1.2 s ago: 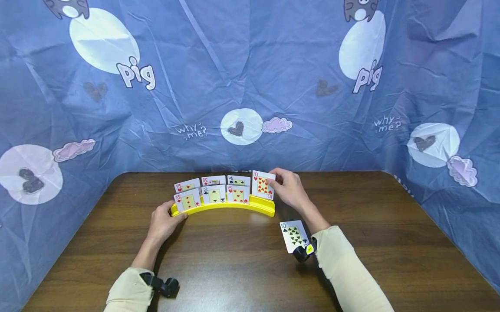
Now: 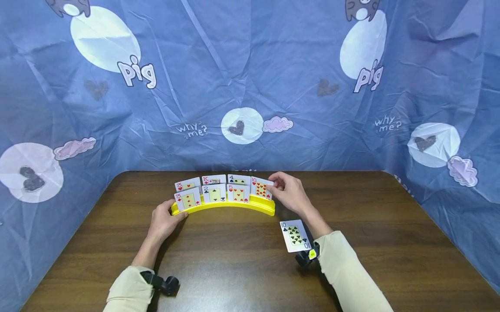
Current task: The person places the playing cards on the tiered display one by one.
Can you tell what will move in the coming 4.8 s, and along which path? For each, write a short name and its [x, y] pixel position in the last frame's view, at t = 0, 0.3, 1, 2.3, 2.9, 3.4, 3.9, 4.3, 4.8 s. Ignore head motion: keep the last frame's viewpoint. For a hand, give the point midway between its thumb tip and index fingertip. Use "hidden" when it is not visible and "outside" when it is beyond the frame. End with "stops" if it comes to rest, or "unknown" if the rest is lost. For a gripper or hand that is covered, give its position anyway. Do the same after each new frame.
right hand: [265, 182] [268, 183] [282, 198] [290, 220] [288, 227] stops

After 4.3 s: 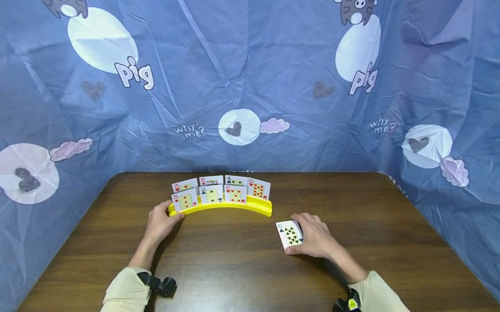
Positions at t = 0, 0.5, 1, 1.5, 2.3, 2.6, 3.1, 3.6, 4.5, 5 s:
ten of clubs playing card: [291, 235] [288, 234] [288, 234] [291, 235] [299, 222] [295, 213] [280, 203] [271, 198] [262, 195] [260, 198]
right hand: [284, 229] [282, 229] [282, 230] [284, 232] [298, 208] [296, 202] [284, 196] [275, 191] [264, 188] [263, 190]

